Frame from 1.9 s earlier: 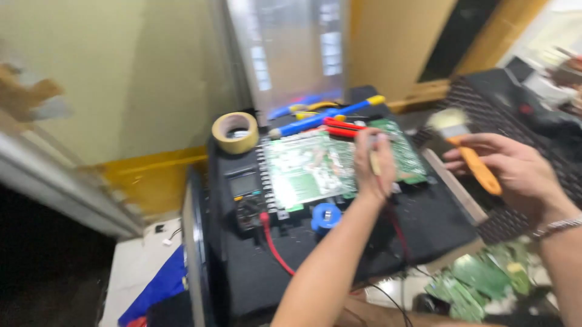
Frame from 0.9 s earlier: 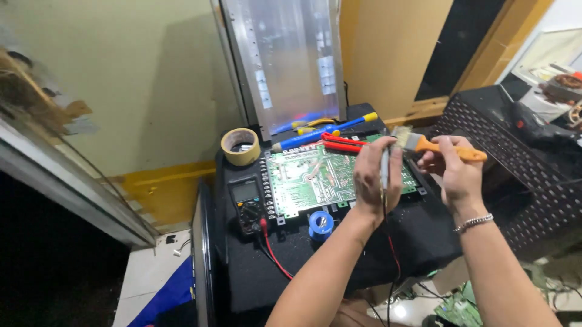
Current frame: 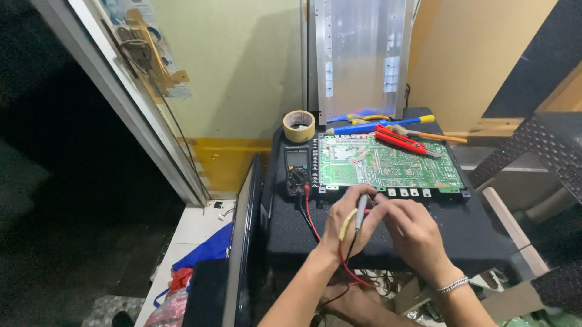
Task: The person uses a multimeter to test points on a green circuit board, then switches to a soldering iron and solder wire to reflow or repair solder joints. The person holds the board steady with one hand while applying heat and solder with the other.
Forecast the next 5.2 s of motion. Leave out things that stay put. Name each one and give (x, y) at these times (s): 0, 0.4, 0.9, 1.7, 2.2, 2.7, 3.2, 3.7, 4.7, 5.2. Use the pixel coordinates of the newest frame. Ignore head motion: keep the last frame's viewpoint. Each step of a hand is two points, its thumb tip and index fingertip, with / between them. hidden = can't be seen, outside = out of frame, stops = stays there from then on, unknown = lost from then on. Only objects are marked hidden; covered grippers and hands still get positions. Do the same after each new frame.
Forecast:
red multimeter probe with yellow tape: (352, 215) (395, 188) (470, 132) (411, 163) (414, 162) (415, 162) (415, 163) (415, 162) (405, 177) (403, 177)
gray multimeter probe with black lead: (361, 211) (317, 202) (325, 159) (358, 159) (358, 160) (359, 159) (359, 160) (358, 159) (373, 166) (383, 169)
left hand: (380, 208)/(373, 191) (337, 189)/(331, 175) (342, 142)/(350, 126) (371, 157)/(369, 152) (371, 159)/(370, 153) (371, 159)/(371, 153) (370, 159)/(371, 154) (370, 158)/(370, 154) (375, 161)/(376, 153) (302, 162)/(298, 142)
right hand: (386, 219)/(382, 197) (418, 200)/(415, 188) (450, 128)/(453, 127) (390, 159)/(387, 154) (394, 158)/(390, 154) (395, 158)/(391, 154) (396, 159)/(391, 154) (396, 159)/(391, 155) (388, 164)/(383, 145) (389, 168)/(385, 153)

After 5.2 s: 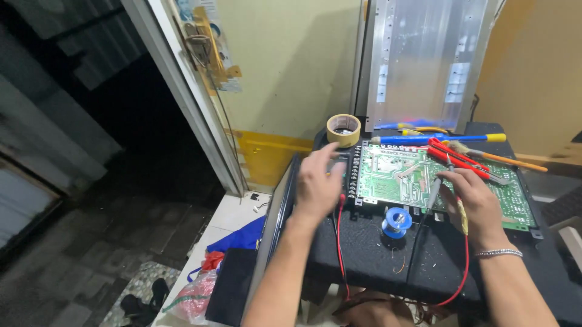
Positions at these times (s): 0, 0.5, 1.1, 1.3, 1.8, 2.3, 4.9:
red multimeter probe with yellow tape: (459, 203) (459, 201) (457, 203) (462, 199) (463, 204) (481, 194) (465, 192)
gray multimeter probe with black lead: (435, 191) (434, 190) (433, 192) (439, 189) (446, 180) (393, 153) hidden
black digital multimeter: (340, 170) (337, 172) (337, 160) (336, 159) (340, 159) stops
left hand: (343, 171)/(341, 149) (329, 171)/(330, 156) (331, 158)/(328, 144) (330, 159)/(324, 149) (450, 198)/(467, 161) (407, 151)/(409, 147) (446, 171)/(443, 171)
right hand: (443, 191)/(440, 173) (443, 190)/(441, 175) (441, 189)/(438, 176) (445, 183)/(444, 170) (447, 184)/(456, 168) (456, 174)/(450, 166) (458, 185)/(458, 180)

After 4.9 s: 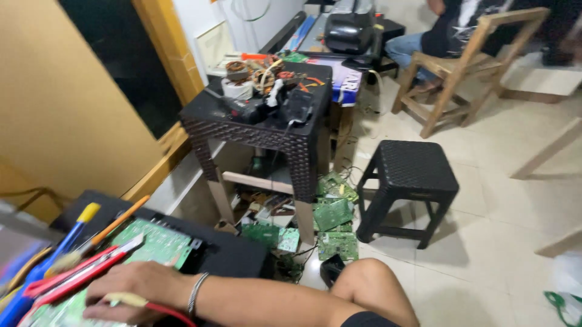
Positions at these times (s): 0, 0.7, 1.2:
left hand: (85, 297)/(86, 297) outside outside
right hand: (101, 306)/(96, 302) (81, 315)/(81, 311) (85, 308)/(84, 309)

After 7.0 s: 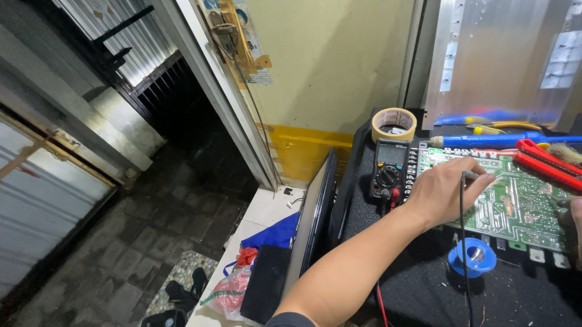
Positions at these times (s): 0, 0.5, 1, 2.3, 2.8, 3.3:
gray multimeter probe with black lead: (474, 175) (472, 176) (476, 177) (469, 179) (441, 177) (457, 182)
left hand: (489, 180)/(477, 180) (488, 180)/(476, 179) (491, 180)/(478, 179) (490, 181)/(483, 182) (473, 185)/(465, 184) (478, 190)/(468, 189)

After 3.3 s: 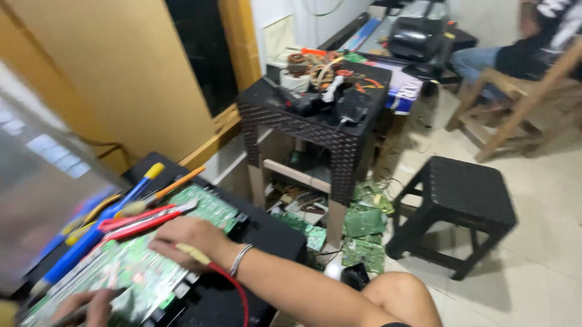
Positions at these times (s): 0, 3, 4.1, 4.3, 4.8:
red multimeter probe with yellow tape: (185, 248) hidden (184, 229) (176, 236) (176, 236)
gray multimeter probe with black lead: (82, 312) outside outside stops
left hand: (106, 295)/(102, 301) (94, 323)/(102, 318) (94, 326)/(99, 321) stops

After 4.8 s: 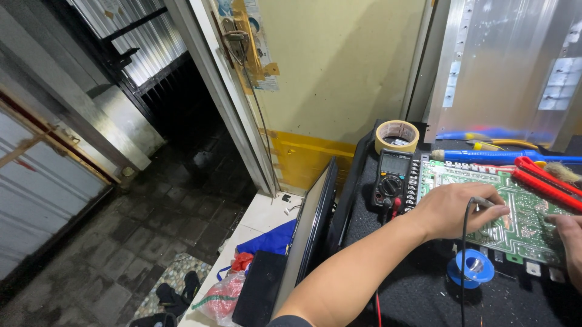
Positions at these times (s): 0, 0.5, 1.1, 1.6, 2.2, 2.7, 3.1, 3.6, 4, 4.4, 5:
right hand: (562, 218)/(552, 221) (561, 218)/(548, 219) (563, 218)/(551, 217) (563, 220)/(552, 216) (564, 220)/(552, 215) (562, 219)/(554, 215) (563, 219)/(552, 215) (562, 218)/(552, 215) (557, 226)/(547, 222) (574, 218)/(546, 228) (575, 219)/(547, 230)

